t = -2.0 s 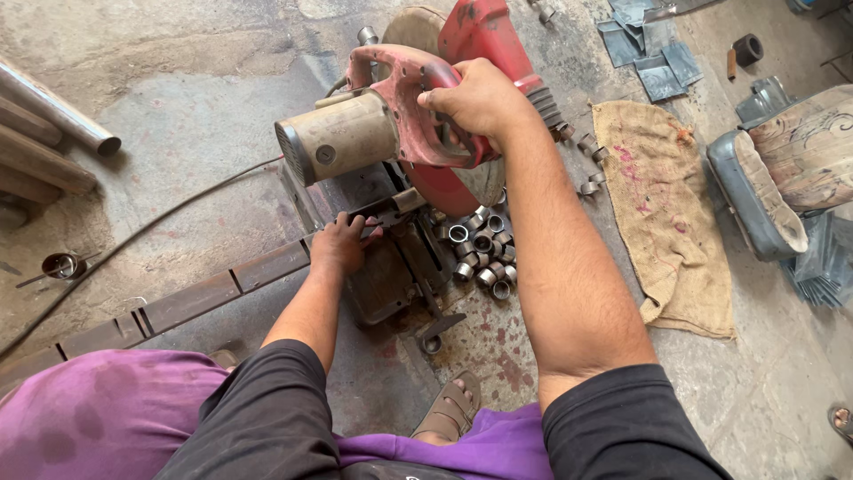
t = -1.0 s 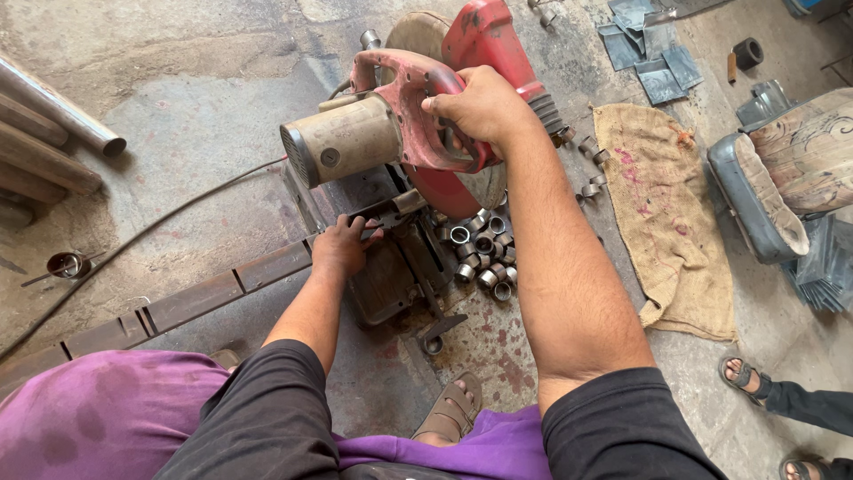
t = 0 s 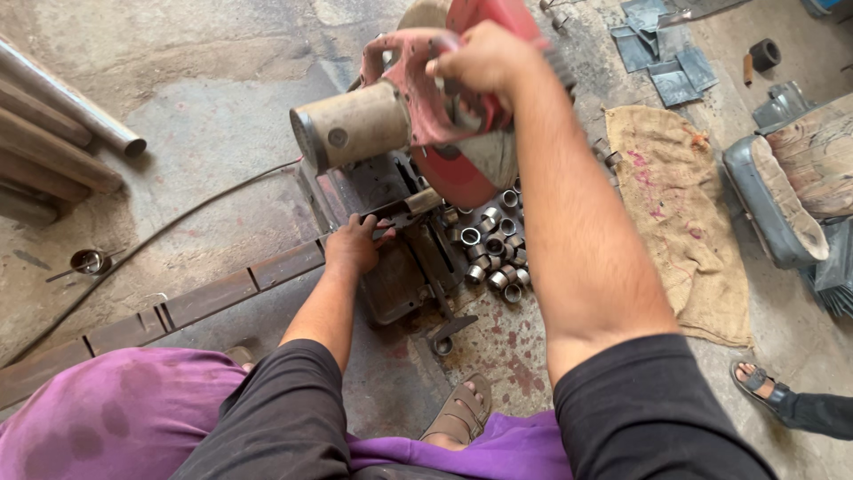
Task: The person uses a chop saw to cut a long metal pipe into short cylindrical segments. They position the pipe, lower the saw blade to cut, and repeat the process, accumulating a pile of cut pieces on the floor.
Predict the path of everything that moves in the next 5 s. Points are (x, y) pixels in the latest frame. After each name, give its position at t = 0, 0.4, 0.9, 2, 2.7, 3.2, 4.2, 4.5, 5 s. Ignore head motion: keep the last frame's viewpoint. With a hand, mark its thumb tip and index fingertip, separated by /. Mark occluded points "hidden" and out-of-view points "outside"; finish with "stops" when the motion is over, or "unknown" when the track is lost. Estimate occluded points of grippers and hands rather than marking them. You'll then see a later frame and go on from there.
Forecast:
red chop saw: (426, 108) (429, 98) (425, 104) (431, 122) stops
right hand: (432, 73)/(442, 77) (439, 42)/(445, 49) (436, 55)/(440, 59) (446, 101)/(452, 105) (448, 124)/(455, 125) (448, 118)/(451, 120) (445, 112)/(451, 113) stops

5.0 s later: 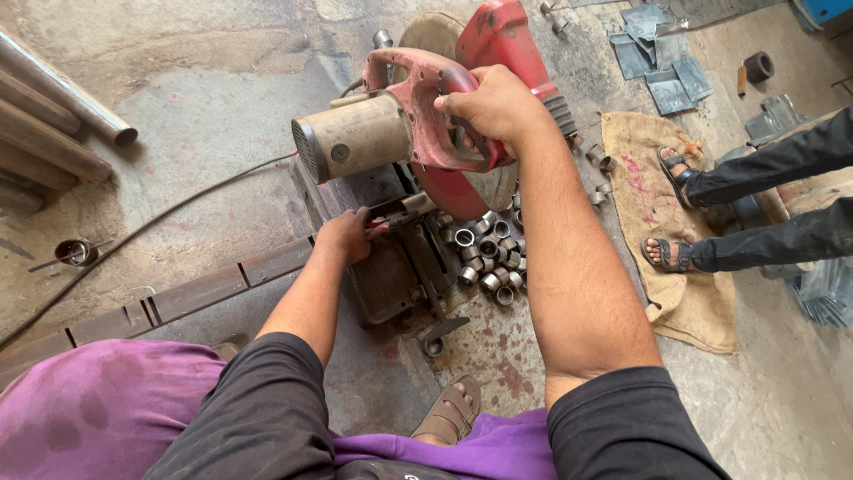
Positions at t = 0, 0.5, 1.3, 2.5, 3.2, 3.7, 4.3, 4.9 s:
left hand: (365, 237)/(365, 217) (379, 235)/(374, 219) (370, 243)/(374, 224) (369, 238)/(368, 223) (369, 235)/(364, 219) (370, 237)/(364, 220) (376, 234)/(368, 220) (382, 233)/(367, 221)
right hand: (440, 107)/(445, 108) (439, 105)/(444, 106) (436, 102)/(442, 105) (436, 88)/(440, 90) (436, 90)/(441, 91) (435, 91)/(439, 90) (434, 90)/(437, 91) (435, 112)/(439, 111)

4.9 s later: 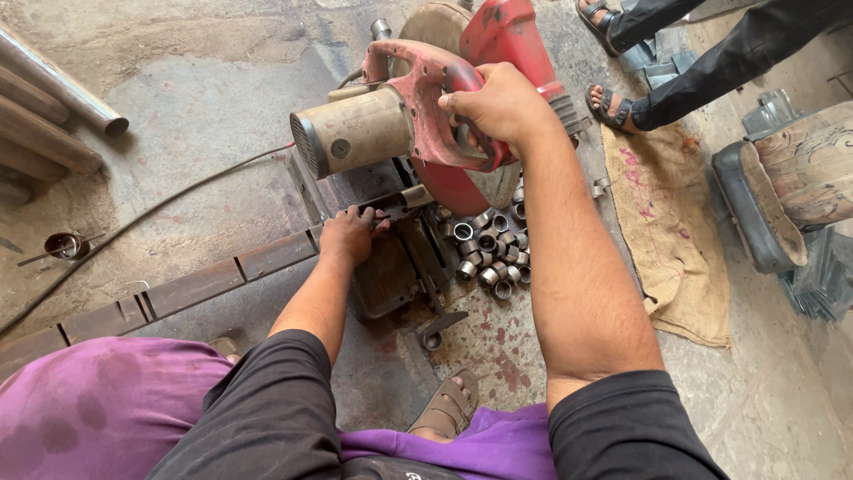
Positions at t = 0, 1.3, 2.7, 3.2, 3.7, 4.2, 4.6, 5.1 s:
right hand: (445, 104)/(449, 103) (444, 97)/(446, 96) (450, 112)/(457, 115) (451, 113)/(458, 114) (450, 113)/(458, 117) (448, 117)/(458, 120) (448, 119)/(458, 122) (450, 126)/(461, 130)

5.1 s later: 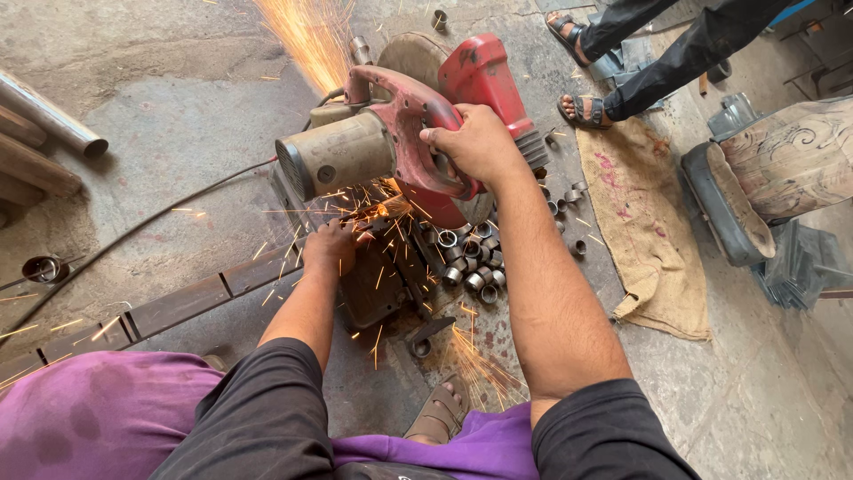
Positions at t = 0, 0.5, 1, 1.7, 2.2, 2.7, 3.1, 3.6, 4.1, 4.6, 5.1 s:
red chop saw: (409, 144) (410, 145) (410, 149) (412, 153) (411, 157) (413, 158) (414, 161) (414, 161) (414, 164) (414, 167) (413, 173)
short metal pipe piece: (395, 208) (393, 206) (391, 204) (390, 203) (387, 205) (384, 205) (381, 206) (378, 205) (375, 207) (376, 207) (388, 205)
left hand: (366, 238)/(350, 226) (350, 240)/(351, 219) (342, 239)/(348, 222) (340, 238)/(349, 225) (348, 234)/(347, 223) (342, 232)/(344, 227) (350, 219)/(339, 212) (344, 236)/(346, 224) (350, 237)/(347, 220) (349, 233)/(348, 213) (367, 228)/(347, 222)
right hand: (424, 138)/(436, 141) (425, 141)/(437, 141) (426, 149)/(435, 144) (428, 162)/(439, 150) (428, 171)/(439, 154) (432, 173)/(442, 159) (430, 176)/(439, 162) (430, 179)/(440, 162) (430, 182)/(439, 164) (431, 186)/(440, 168) (431, 194)/(441, 171)

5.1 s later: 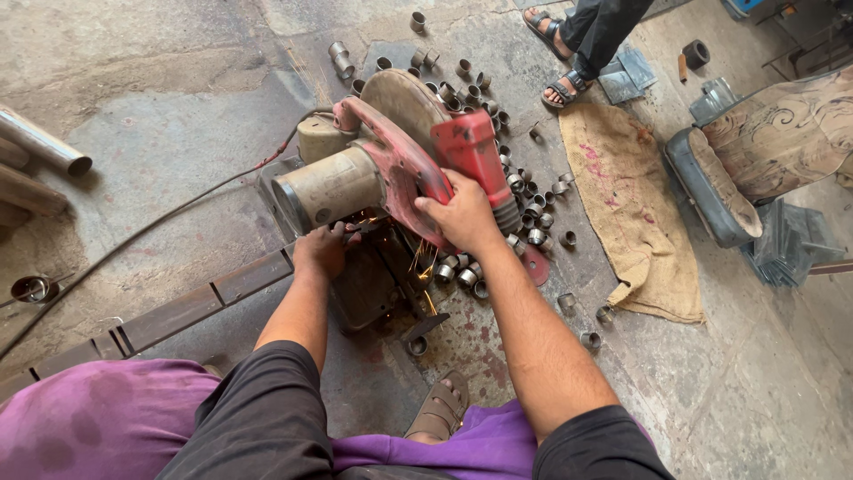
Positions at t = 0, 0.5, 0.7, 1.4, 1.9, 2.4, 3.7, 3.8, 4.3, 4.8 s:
red chop saw: (399, 183) (386, 118) (379, 107) (377, 98) (376, 100) (376, 100) (387, 128) (387, 131) (389, 137) (388, 141)
red-handled pliers: (353, 235) (357, 233) (357, 238) (340, 205) (342, 206) (349, 212) (364, 225) stops
short metal pipe piece: (379, 213) (391, 211) (392, 215) (358, 176) (358, 180) (378, 187) (393, 204) stops
left hand: (359, 237)/(339, 232) (363, 241)/(347, 228) (363, 245)/(345, 232) (345, 213)/(325, 213) (345, 211)/(325, 212) (351, 219)/(334, 216) (369, 231)/(347, 225) (369, 231)/(347, 226) (370, 230)/(346, 225) (365, 234)/(347, 225)
right hand: (418, 203)/(427, 179) (391, 91)/(402, 95) (378, 67)/(391, 70) (375, 54)/(389, 51) (374, 55)/(391, 54) (373, 49)/(387, 46) (392, 112)/(401, 112) (394, 118)/(402, 117) (396, 125)/(402, 123) (396, 128)/(403, 128)

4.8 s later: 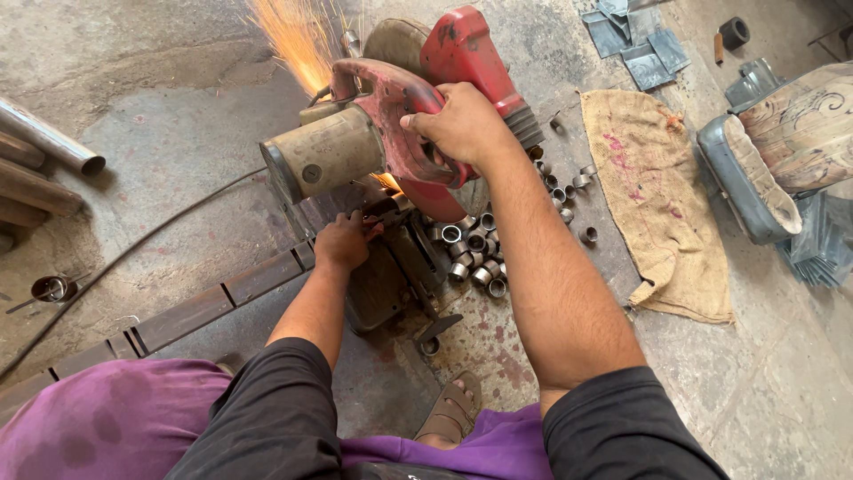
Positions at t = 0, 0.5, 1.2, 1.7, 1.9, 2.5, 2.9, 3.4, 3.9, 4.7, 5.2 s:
red chop saw: (397, 139) (398, 141) (400, 143) (401, 147) (402, 148) (403, 152) (403, 156) (402, 162) (403, 165) (406, 167) (407, 171)
short metal pipe piece: (403, 201) (402, 201) (401, 200) (398, 201) (397, 199) (395, 199) (390, 202) (387, 203) (383, 204) hidden hidden
left hand: (375, 231)/(357, 221) (373, 232)/(355, 221) (378, 231)/(356, 220) (359, 237)/(356, 217) (358, 228)/(357, 217) (354, 229)/(354, 216) (354, 224)/(354, 217) (355, 225)/(355, 217) (355, 227)/(357, 219) stops
right hand: (405, 124)/(413, 125) (407, 125)/(414, 125) (408, 130)/(419, 128) (411, 135)/(421, 133) (411, 139)/(424, 136) (416, 150)/(429, 145) (417, 156)/(429, 147) (415, 163)/(428, 153) (416, 170)/(427, 156) (420, 178)/(432, 159) (422, 184)/(437, 160)

